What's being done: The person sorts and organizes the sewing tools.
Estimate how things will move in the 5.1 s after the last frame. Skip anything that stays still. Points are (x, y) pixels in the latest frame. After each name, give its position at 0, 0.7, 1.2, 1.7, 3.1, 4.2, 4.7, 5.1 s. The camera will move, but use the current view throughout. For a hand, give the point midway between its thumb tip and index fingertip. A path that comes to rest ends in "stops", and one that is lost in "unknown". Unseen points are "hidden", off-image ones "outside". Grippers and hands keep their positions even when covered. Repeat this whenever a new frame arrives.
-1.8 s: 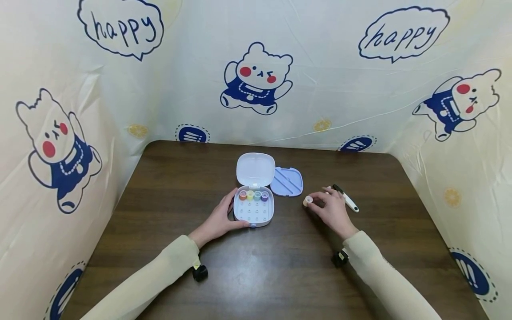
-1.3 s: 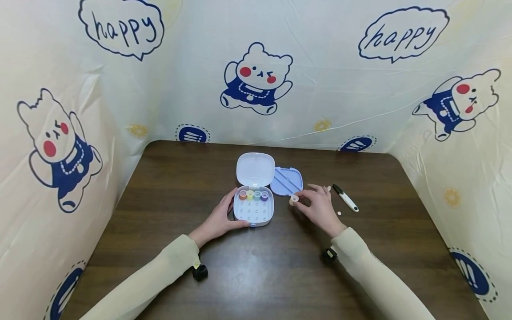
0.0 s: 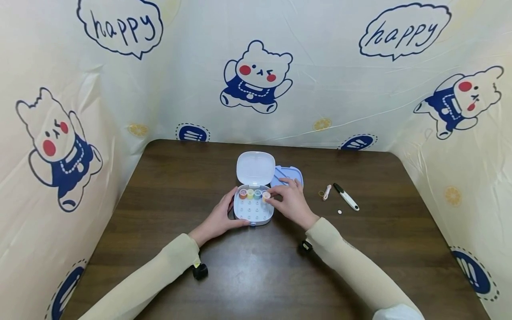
peach thread spool: (266, 196) (252, 201) (249, 199) (245, 200) stops
right hand: (259, 198) (245, 203) (242, 201) (238, 203) (237, 201) (249, 198) (265, 192) (275, 188)

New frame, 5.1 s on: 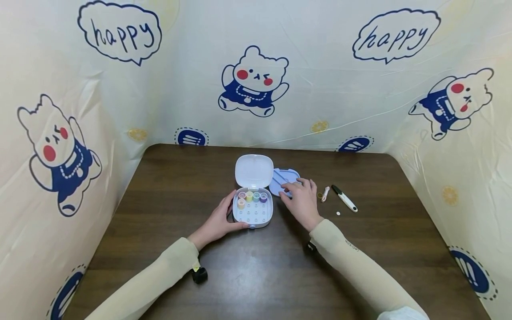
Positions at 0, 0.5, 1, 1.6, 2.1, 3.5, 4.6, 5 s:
blue divided tray: (285, 182) (285, 182) (285, 183) (285, 183) (286, 185) (286, 198) (262, 204) (254, 205)
right hand: (274, 190) (282, 188) (282, 186) (282, 187) (284, 190) (286, 203) (262, 210) (254, 210)

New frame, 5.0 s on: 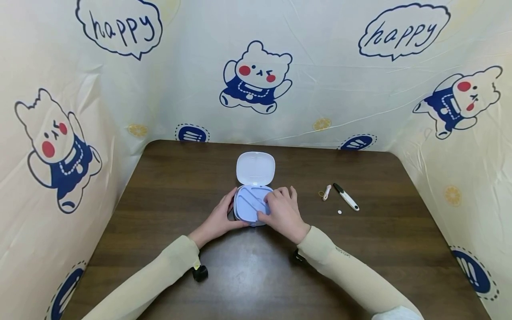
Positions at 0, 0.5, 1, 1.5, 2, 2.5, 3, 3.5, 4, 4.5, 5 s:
right hand: (255, 209) (253, 207) (252, 208) (252, 208) (253, 208) (253, 208) (258, 204) (275, 203) (293, 201) (317, 202) (332, 208)

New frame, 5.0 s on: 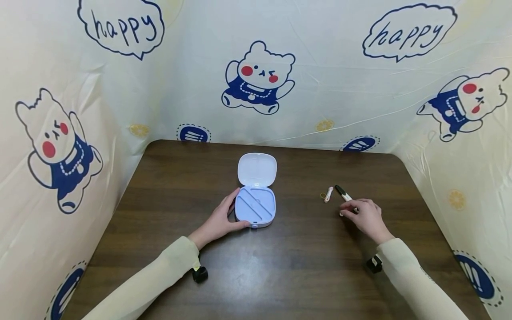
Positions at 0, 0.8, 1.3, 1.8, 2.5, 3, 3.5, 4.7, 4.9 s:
small white button: (341, 214) (341, 214) (341, 213) (340, 212) (340, 210) (335, 210) (325, 208) (300, 202) (296, 202)
right hand: (334, 210) (336, 215) (336, 215) (336, 214) (336, 212) (331, 210) (321, 208) (296, 201) (291, 201)

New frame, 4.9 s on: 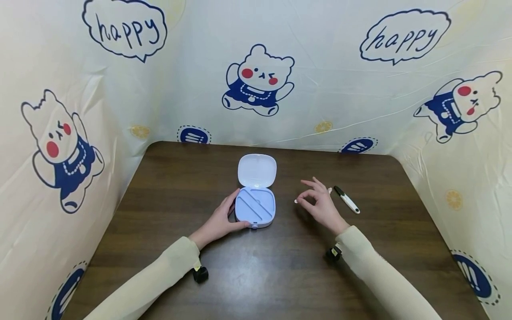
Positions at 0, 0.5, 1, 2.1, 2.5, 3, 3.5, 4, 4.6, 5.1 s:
small white button: (296, 202) (285, 201) (273, 198) (267, 199) stops
right hand: (291, 201) (280, 200) (267, 200) (261, 200) (261, 200) (270, 197) (293, 197) (317, 198) (321, 201) (321, 201)

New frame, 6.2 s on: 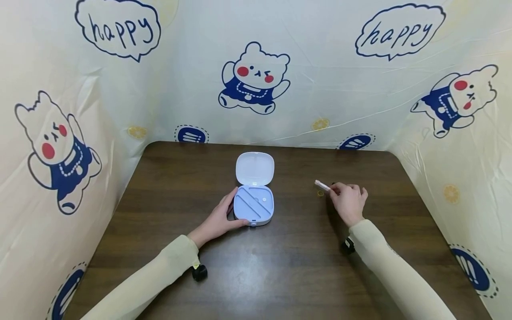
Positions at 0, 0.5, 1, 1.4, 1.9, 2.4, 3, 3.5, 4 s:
small pink seam ripper: (322, 186) (316, 185) (304, 190) (296, 192) (283, 195) (270, 199) (253, 208) (248, 213) (246, 214)
right hand: (324, 190) (317, 190) (306, 194) (297, 196) (284, 199) (271, 202) (255, 210) (249, 215) (248, 217)

